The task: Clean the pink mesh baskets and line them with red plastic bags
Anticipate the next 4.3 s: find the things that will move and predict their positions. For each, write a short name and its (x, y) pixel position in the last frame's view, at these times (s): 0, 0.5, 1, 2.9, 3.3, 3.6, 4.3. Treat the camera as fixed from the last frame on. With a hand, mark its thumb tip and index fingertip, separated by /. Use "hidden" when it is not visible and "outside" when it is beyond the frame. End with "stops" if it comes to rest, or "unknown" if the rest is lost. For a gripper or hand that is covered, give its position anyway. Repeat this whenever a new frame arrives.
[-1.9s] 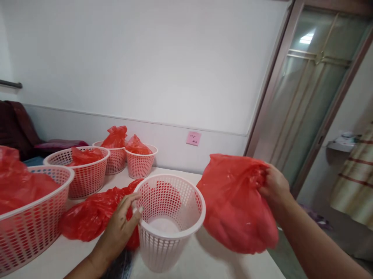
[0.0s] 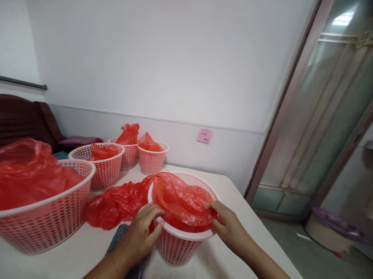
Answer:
small pink mesh basket: (181, 229) (188, 225) (194, 226) (240, 226) stops
puffed red plastic bag: (182, 203) (189, 210) (194, 211) (232, 195) stops
crumpled red plastic bag: (139, 195) (139, 195) (139, 195) (139, 195) (149, 192) (150, 194) (141, 193)
left hand: (163, 221)/(165, 218) (163, 244)/(168, 230) (164, 251)/(167, 228) (139, 225)/(138, 215) (149, 216)/(143, 204) (149, 222)/(145, 208) (138, 206)/(134, 204)

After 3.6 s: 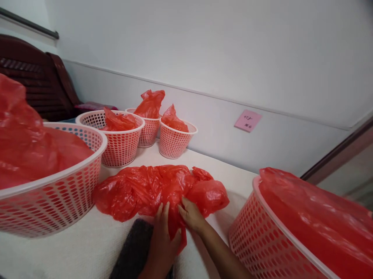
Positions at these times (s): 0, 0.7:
crumpled red plastic bag: (186, 198) (176, 200)
left hand: (174, 227)/(168, 205) (161, 205)/(154, 196)
right hand: (176, 203)/(174, 205) (188, 202)/(187, 198)

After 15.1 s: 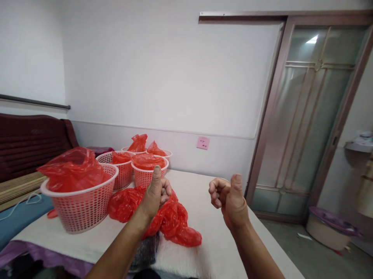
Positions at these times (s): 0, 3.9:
small pink mesh basket: (148, 172) (182, 166)
puffed red plastic bag: (149, 161) (174, 168)
left hand: (156, 166)/(168, 193) (168, 175)/(170, 170)
right hand: (238, 173)/(212, 192) (210, 251)/(203, 248)

